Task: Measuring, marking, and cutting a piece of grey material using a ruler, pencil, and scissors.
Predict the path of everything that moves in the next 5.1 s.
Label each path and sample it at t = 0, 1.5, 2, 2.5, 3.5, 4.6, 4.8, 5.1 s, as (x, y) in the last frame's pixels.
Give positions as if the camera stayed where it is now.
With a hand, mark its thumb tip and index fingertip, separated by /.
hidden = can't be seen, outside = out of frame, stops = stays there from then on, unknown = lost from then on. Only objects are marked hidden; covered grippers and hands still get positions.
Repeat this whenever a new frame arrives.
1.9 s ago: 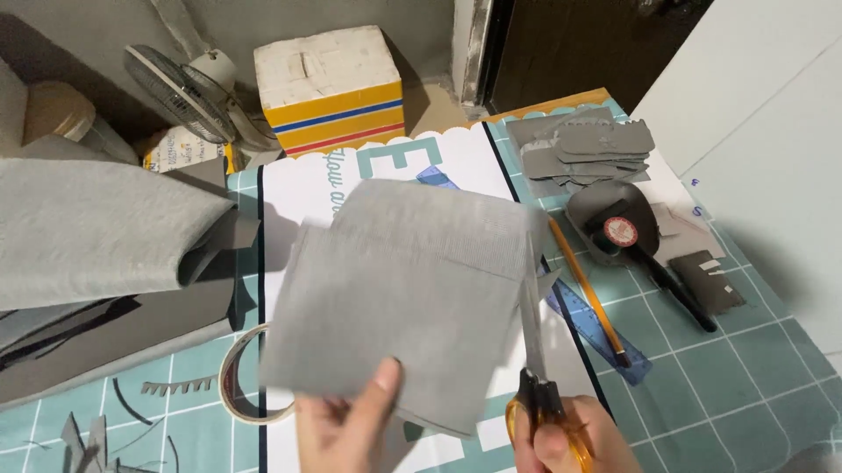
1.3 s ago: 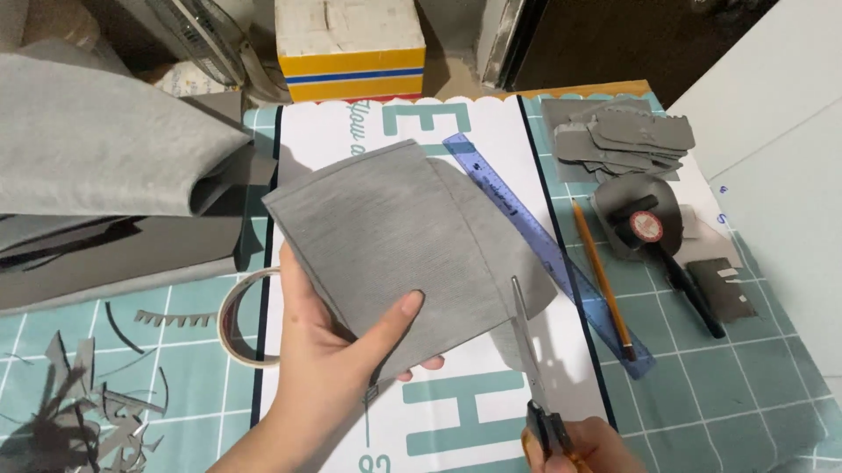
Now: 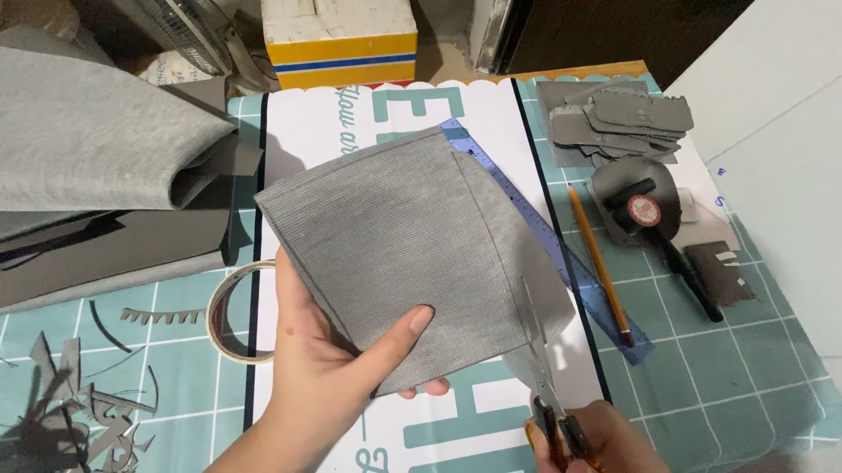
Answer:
grey fabric piece: (401, 259) (407, 275) (405, 275) (409, 273) (432, 296) (447, 309) stops
orange-handled scissors: (547, 392) (528, 379) (525, 379) (522, 377) (532, 374) (539, 360) stops
left hand: (425, 317)/(349, 226) (428, 335)/(336, 219) (423, 337)/(330, 226) (426, 336)/(330, 221) (444, 356)/(368, 236) (452, 361)/(391, 243) (451, 358)/(390, 244) (452, 353)/(391, 241)
right hand: (565, 403)/(543, 426) (523, 438)/(521, 425) (557, 419)/(543, 421) (538, 440)/(537, 434) (539, 431)/(526, 439) (541, 412)/(531, 422) (532, 421)/(536, 419) (520, 435)/(528, 421)

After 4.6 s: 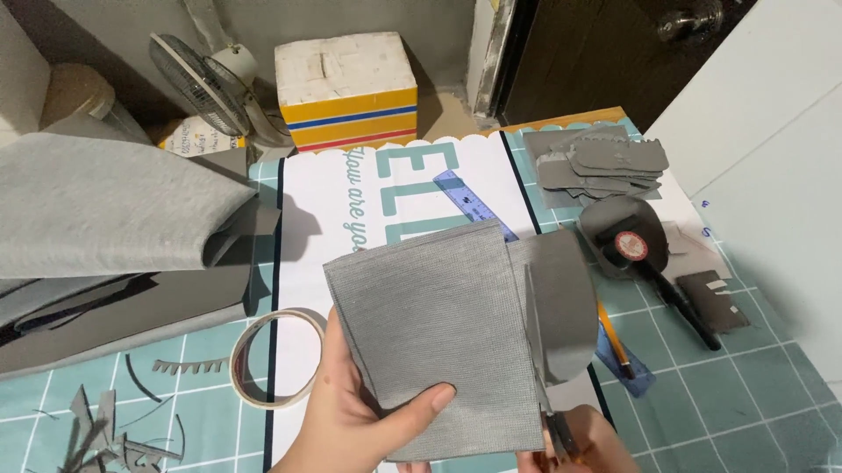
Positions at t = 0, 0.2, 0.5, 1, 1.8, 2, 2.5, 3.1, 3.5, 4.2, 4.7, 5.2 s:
grey fabric piece: (437, 339) (436, 338) (437, 337) (450, 353) (454, 357) (461, 360) (454, 360) (461, 375) (479, 367) (486, 356) (466, 319) (448, 327)
orange-handled scissors: (547, 392) (546, 390) (543, 390) (554, 388) (552, 378) (561, 377) (553, 375) (678, 336) (671, 331) (704, 335) (683, 363) (601, 404)
left hand: (442, 387)/(386, 282) (442, 385)/(385, 283) (442, 380)/(386, 281) (449, 396)/(393, 281) (456, 400)/(395, 274) (462, 405)/(398, 269) (457, 404)/(398, 275) (458, 408)/(434, 303) (454, 384)/(451, 328) (450, 376)/(457, 342) (452, 393)/(441, 327) (423, 366)/(386, 275)
right hand: (553, 446)/(544, 457) (542, 454)/(545, 452) (530, 470)/(537, 454) (547, 447)/(549, 450) (537, 435)/(536, 435) (567, 412)/(570, 427) (548, 423)/(551, 430) (553, 366)/(553, 391) (543, 355)/(568, 374) (580, 356)/(574, 377) (555, 370)/(553, 370) outside

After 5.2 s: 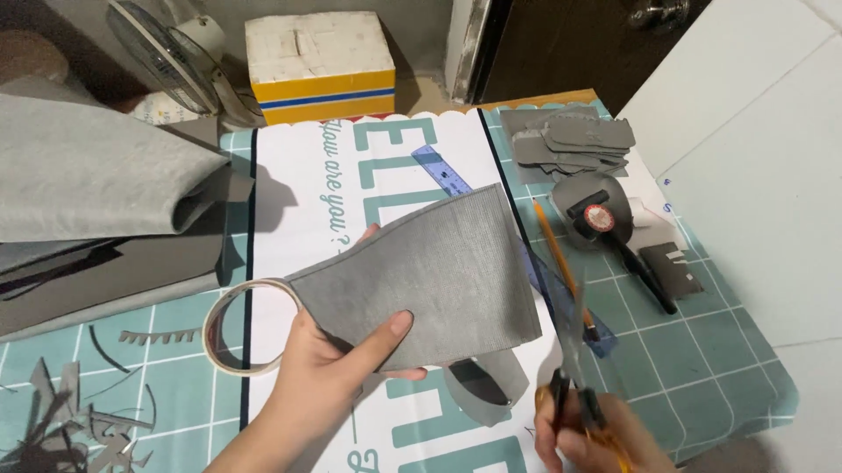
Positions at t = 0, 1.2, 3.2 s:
grey fabric piece: (428, 285) (435, 289) (354, 260)
orange-handled scissors: (571, 361) (550, 382) (461, 361)
left hand: (404, 319)/(367, 237) (415, 329)/(383, 244) (372, 282)/(371, 250)
right hand: (555, 424)/(541, 449) (547, 433)/(539, 450) (459, 409)/(460, 431)

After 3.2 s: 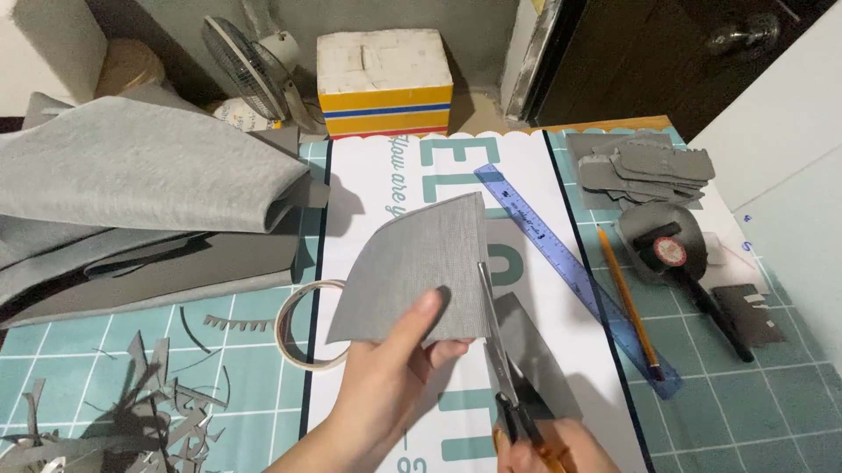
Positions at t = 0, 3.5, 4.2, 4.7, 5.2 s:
grey fabric piece: (417, 273) (388, 300) (405, 312) (402, 308) (420, 319)
orange-handled scissors: (507, 384) (517, 408) (522, 397) (518, 395) (527, 390)
left hand: (434, 297)/(432, 265) (472, 335)/(483, 364) (486, 357)/(485, 333) (479, 352)/(478, 339) (493, 366)/(498, 390)
right hand: (502, 432)/(501, 455) (579, 443)/(546, 466) (534, 437)/(541, 459) (532, 462)/(537, 465) (526, 442)/(535, 461)

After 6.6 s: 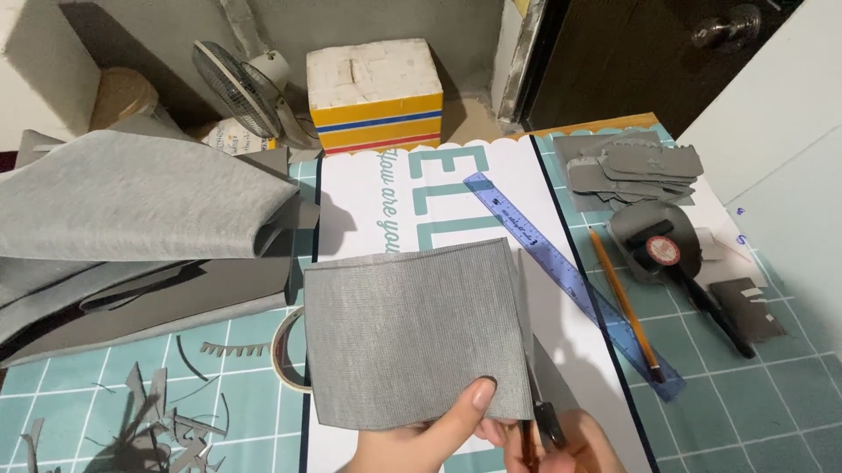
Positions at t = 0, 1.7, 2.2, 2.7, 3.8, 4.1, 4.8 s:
grey fabric piece: (417, 338) (426, 350) stops
orange-handled scissors: (537, 388) hidden hidden (535, 393) (544, 385) (541, 383) (605, 364)
left hand: (491, 386)/(489, 430) (494, 405)/(493, 446) (493, 401)/(489, 444) (493, 407)/(491, 448) (498, 409)/(494, 452) (499, 410)/(492, 447) (499, 407)/(494, 426)

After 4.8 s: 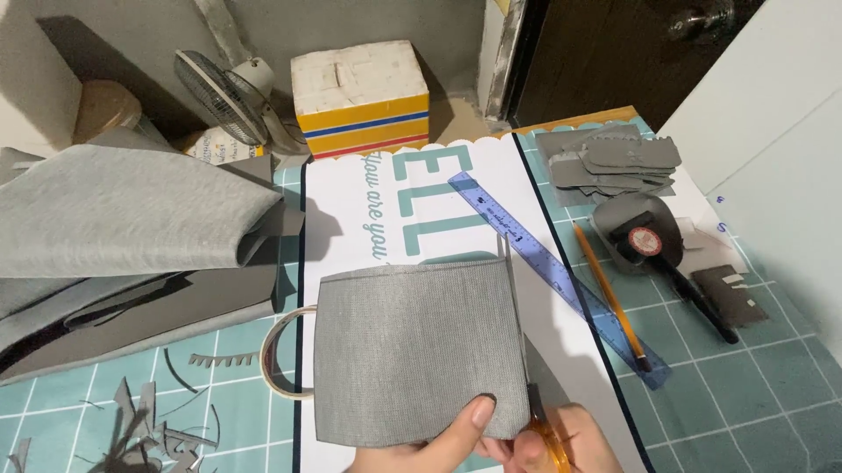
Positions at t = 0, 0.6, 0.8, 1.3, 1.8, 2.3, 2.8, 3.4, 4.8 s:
grey fabric piece: (418, 353) (438, 350) (467, 355) (473, 361) (452, 339) (454, 338) (454, 338) (454, 335) (443, 331)
orange-handled scissors: (595, 354) (673, 326) (654, 325) (641, 350) (612, 405) (594, 446) (596, 442) (594, 439) hidden
left hand: (490, 401)/(487, 419) (468, 401)/(484, 397) (471, 373)/(480, 410) (457, 347)/(457, 290) (442, 338)/(447, 306) (457, 356)/(445, 315) (457, 354)/(454, 322) (457, 355)/(445, 315) (448, 351)/(443, 313)

